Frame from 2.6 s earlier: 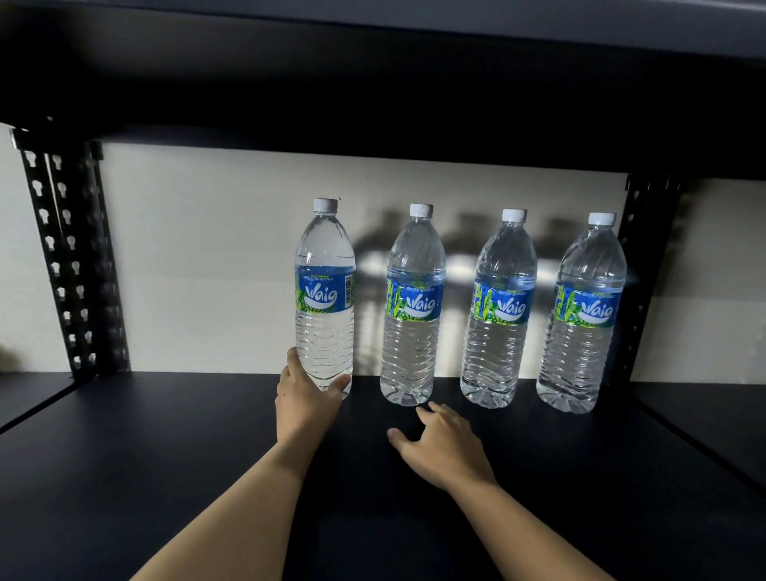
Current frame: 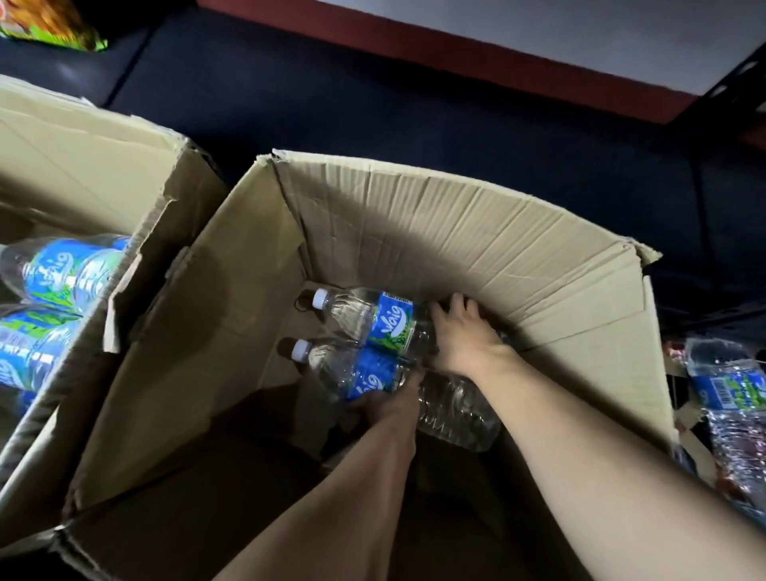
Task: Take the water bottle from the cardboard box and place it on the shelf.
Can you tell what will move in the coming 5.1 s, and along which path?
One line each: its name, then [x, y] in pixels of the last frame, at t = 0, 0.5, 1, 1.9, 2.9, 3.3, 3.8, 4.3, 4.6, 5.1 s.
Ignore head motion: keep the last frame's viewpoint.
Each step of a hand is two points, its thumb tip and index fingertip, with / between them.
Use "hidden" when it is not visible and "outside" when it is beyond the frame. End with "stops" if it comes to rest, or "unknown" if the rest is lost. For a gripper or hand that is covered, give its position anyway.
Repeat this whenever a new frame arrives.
clear water bottle with blue label: hidden hidden [379, 411] [436, 378] hidden hidden hidden hidden hidden hidden
clear water bottle with blue label: [407, 328] [406, 355] [411, 361] outside hidden hidden hidden hidden hidden hidden
right hand: [424, 362]/[434, 310] [400, 387]/[433, 327] [404, 394]/[432, 335] [582, 433]/[706, 334] unknown

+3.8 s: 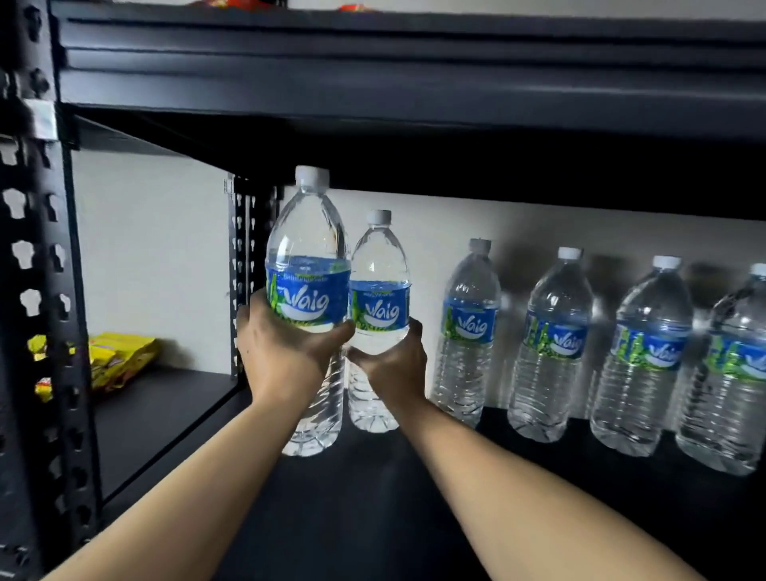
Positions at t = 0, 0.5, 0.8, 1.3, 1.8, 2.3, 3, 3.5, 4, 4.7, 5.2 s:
clear water bottle with blue label: [308, 317] [277, 324] [274, 326] [276, 331] [283, 330] [292, 314] [292, 329] [297, 319] stops
left hand: [346, 320]/[285, 292] [317, 324]/[258, 307] [315, 328]/[258, 311] [317, 333]/[263, 317] [322, 335]/[269, 317] [327, 320]/[276, 300] [316, 392]/[266, 370] [317, 383]/[270, 370] [316, 392]/[269, 376] stops
right hand: [346, 351]/[391, 322] [347, 360]/[391, 334] [345, 358]/[393, 333] [345, 360]/[395, 333] [358, 406]/[400, 370] [365, 436]/[397, 411] [365, 438]/[398, 411] [365, 437]/[397, 412] [365, 437]/[397, 411] [365, 429]/[398, 406] [368, 430]/[388, 421]

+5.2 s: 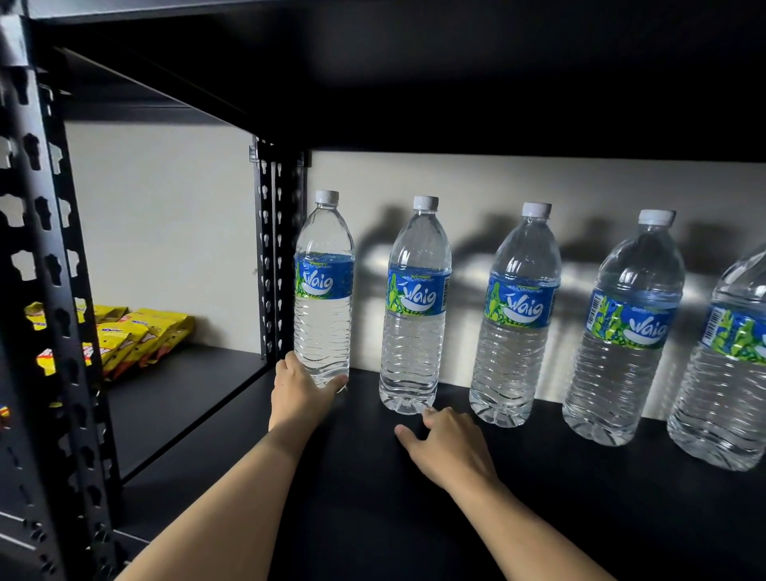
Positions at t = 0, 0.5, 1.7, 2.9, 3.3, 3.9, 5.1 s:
left hand: [343, 374]/[301, 360] [343, 391]/[294, 370] outside outside outside outside outside
right hand: [400, 419]/[423, 410] [401, 423]/[424, 422] outside outside outside outside outside

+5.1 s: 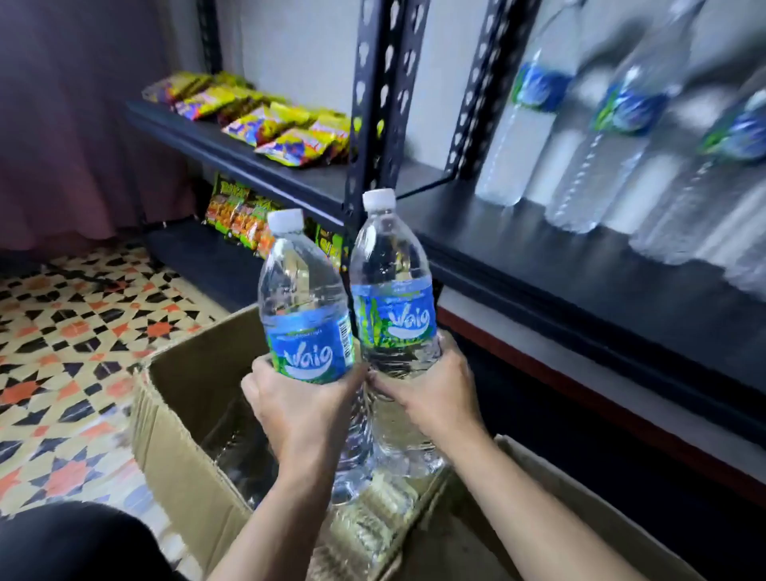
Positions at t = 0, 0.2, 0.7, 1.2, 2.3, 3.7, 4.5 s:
clear water bottle with blue label: [314, 359] [408, 300] outside outside outside outside outside
clear water bottle with blue label: [397, 335] [520, 292] outside outside outside outside outside
left hand: [368, 357]/[301, 350] [466, 312]/[376, 289] outside outside outside outside outside
right hand: [370, 375]/[409, 342] [458, 341]/[517, 303] outside outside outside outside outside

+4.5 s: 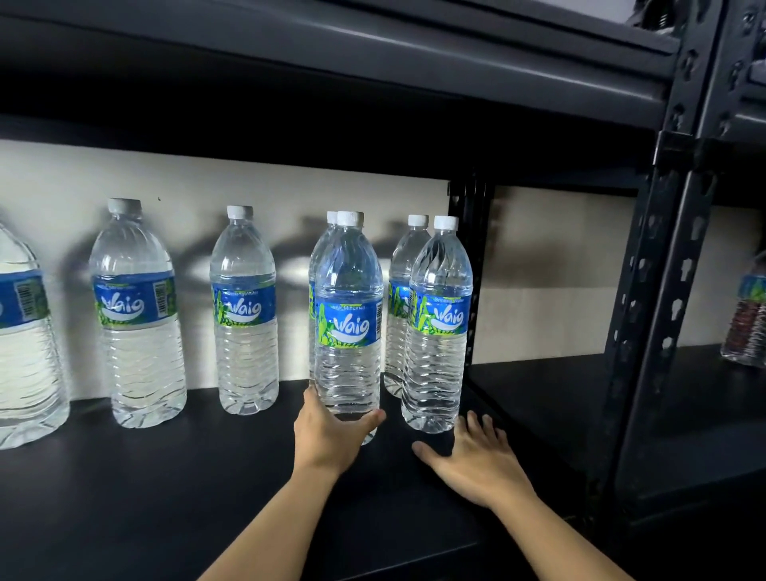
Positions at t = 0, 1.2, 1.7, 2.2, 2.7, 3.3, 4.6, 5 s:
left hand: [382, 410]/[330, 391] [377, 419]/[324, 396] [376, 421]/[325, 401] [379, 437]/[307, 400] outside unknown
right hand: [416, 442]/[460, 408] [416, 440]/[462, 407] [417, 439]/[460, 409] [429, 427]/[461, 428] [364, 493]/[373, 470] outside outside outside

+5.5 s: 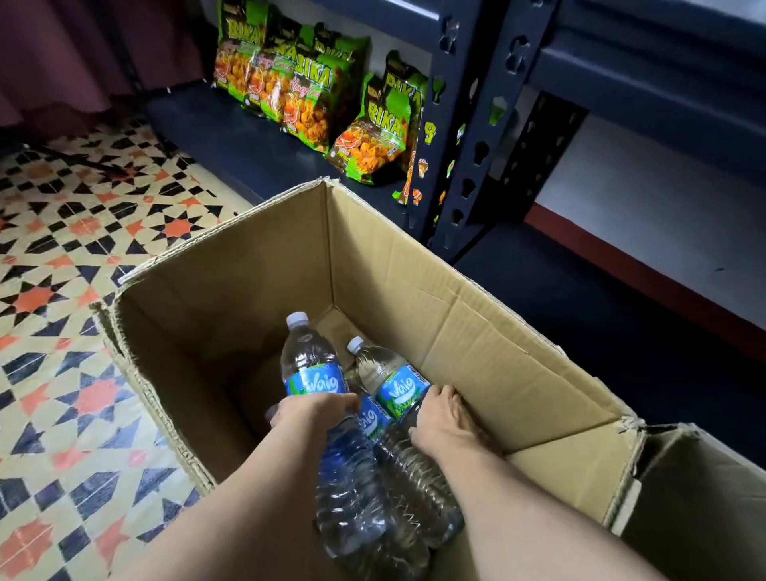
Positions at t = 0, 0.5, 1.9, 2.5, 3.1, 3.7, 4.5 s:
clear water bottle with blue label: [329, 425] [334, 424] [342, 423] [347, 411] [508, 349] hidden hidden
clear water bottle with blue label: [416, 405] [414, 403] [426, 457] [418, 428] outside hidden hidden
left hand: [373, 397]/[317, 416] [374, 405]/[323, 415] [372, 391]/[322, 407] [392, 390]/[339, 395] [642, 262]/[469, 249] unknown
right hand: [412, 423]/[436, 386] [419, 418]/[430, 396] [384, 452]/[431, 427] [363, 418]/[413, 402] [633, 387]/[756, 305] unknown

